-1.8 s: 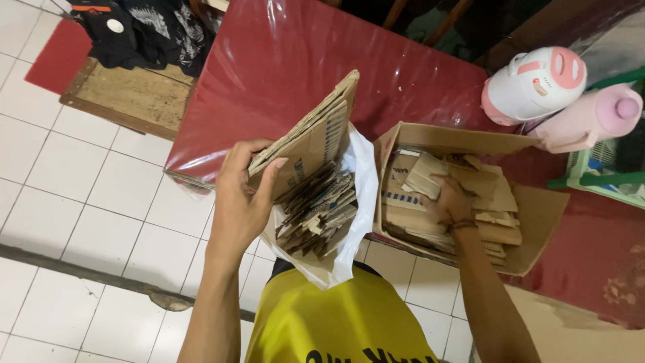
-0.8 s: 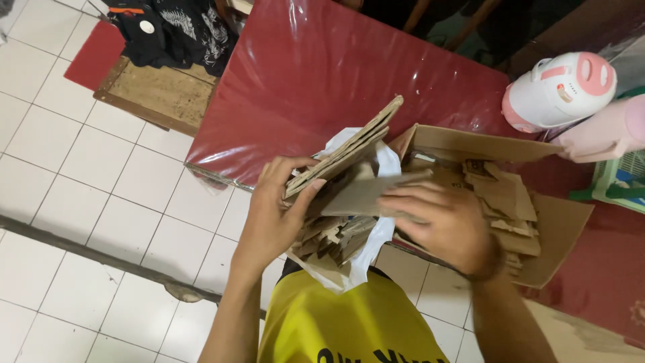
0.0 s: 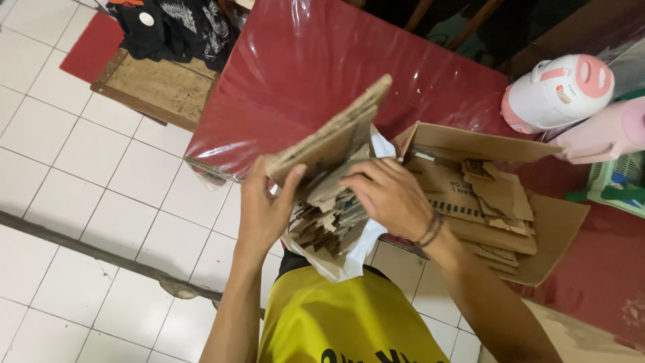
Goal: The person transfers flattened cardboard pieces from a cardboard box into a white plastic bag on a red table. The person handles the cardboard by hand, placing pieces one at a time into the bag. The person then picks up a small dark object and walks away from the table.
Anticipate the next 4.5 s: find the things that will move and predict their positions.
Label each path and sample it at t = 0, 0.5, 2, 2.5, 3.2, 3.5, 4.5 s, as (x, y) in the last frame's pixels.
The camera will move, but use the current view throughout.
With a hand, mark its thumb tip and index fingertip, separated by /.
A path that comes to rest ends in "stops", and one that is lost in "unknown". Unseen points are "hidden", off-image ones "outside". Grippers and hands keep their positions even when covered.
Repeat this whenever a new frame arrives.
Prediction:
torn brown cardboard piece: (338, 184) (336, 206) (322, 206) (329, 203) (338, 190) (332, 191) (312, 206)
left hand: (304, 168)/(297, 161) (308, 170)/(299, 162) (308, 168)/(296, 160) (309, 169)/(297, 163) (309, 168)/(297, 160) (299, 188)/(273, 183) (335, 225)/(320, 221)
right hand: (355, 190)/(345, 181) (361, 213)/(340, 209) (349, 207)/(334, 204) (353, 211)/(339, 214) (367, 187)/(341, 172) (366, 191)/(340, 178) (344, 197)/(321, 190)

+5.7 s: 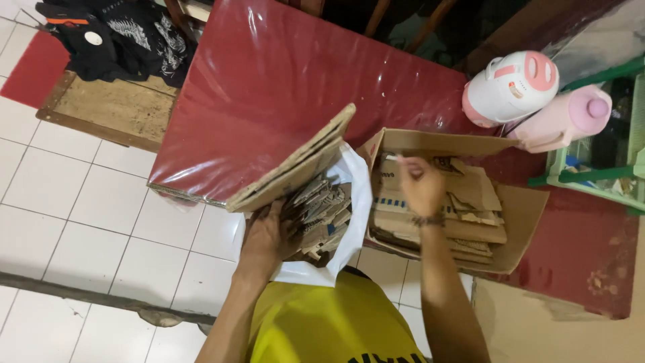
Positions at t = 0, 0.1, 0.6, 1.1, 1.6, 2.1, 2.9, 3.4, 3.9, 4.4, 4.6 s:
white plastic bag of cardboard scraps: (317, 220) (317, 219) (312, 222) (315, 224) (306, 220) (306, 220) (329, 186) (345, 177) (326, 170) stops
large folded cardboard sheets with blue print: (294, 166) (294, 166) (294, 166) (294, 166) (294, 166) (294, 166) (339, 131) (372, 173) stops
small cardboard scrap: hidden hidden (412, 171) (457, 189) (305, 195) (304, 201) hidden hidden hidden hidden hidden
red and white strips: hidden hidden hidden hidden hidden hidden hidden hidden hidden (425, 169) (423, 185)
dark gray strip: hidden hidden hidden hidden hidden hidden hidden hidden hidden (444, 168) (443, 190)
left hand: (300, 234)/(280, 191) (299, 235)/(279, 193) (287, 221)/(282, 195) (288, 220)/(285, 198) (280, 230)/(277, 213) (282, 222)/(279, 220) (282, 182)/(277, 184) (324, 216)/(294, 178) (410, 233)/(403, 220) (449, 200)/(422, 174) (436, 186)/(437, 186)
right hand: (399, 161)/(401, 164) (405, 173)/(418, 171) (390, 187)/(399, 170) (459, 194)/(463, 179) (307, 191)/(304, 192) (309, 192)/(313, 183) (381, 122)/(383, 113) (414, 169)/(415, 164) (396, 166)/(395, 158) (441, 187)/(434, 185) (440, 203)/(431, 205)

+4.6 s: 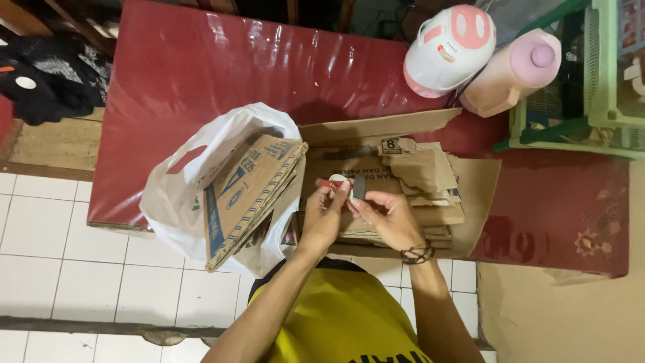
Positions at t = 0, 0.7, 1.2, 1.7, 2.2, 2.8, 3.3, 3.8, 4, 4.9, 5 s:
red and white strips: (337, 186) (343, 196) (330, 204) (309, 216) (311, 243) (244, 309) outside (81, 351) (62, 341) outside outside
dark gray strip: (359, 188) (365, 197) (330, 199) (319, 206) (328, 232) (259, 285) (154, 333) (90, 310) (65, 302) outside outside
dark gray strip: (348, 153) (348, 153) (348, 153) (333, 156) (340, 168) outside outside outside outside outside outside
left hand: (346, 186)/(354, 184) (350, 195)/(355, 192) (339, 195)/(342, 194) (315, 213)/(321, 208) (320, 240)/(332, 227) (246, 305)/(254, 282) outside/(133, 340) (69, 352)/(81, 328) (50, 339)/(64, 318) outside outside
right hand: (356, 203)/(351, 205) (367, 211)/(368, 198) (353, 163)/(351, 150) (340, 159)/(349, 153) (347, 155)/(356, 149) (273, 296)/(277, 277) (167, 308)/(166, 306) (80, 273)/(74, 280) (53, 277)/(49, 283) outside outside

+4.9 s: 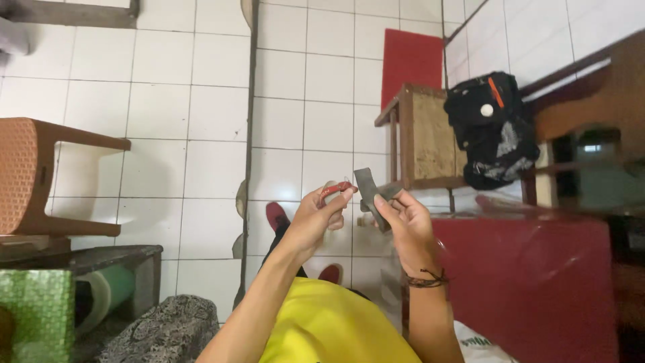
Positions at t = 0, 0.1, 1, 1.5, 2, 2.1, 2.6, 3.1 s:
red and white strips: (335, 191) (321, 178) (239, 154) (166, 100) (81, 73) (68, 72) outside outside
dark gray strip: (387, 192) (378, 184) (270, 137) (178, 71) (79, 35) (60, 26) outside outside
dark gray strip: (370, 197) (361, 190) (272, 127) (238, 62) (113, 34) (92, 29) (18, 86) outside
left hand: (350, 191)/(356, 191) (330, 177)/(339, 172) (253, 140)/(269, 149) (177, 81)/(189, 73) (86, 51)/(107, 45) (72, 47)/(89, 41) outside outside
right hand: (379, 200)/(375, 193) (371, 193)/(366, 187) (283, 130)/(276, 105) (226, 45)/(213, 32) (92, 21)/(87, 23) (84, 28)/(77, 25) (4, 77)/outside outside

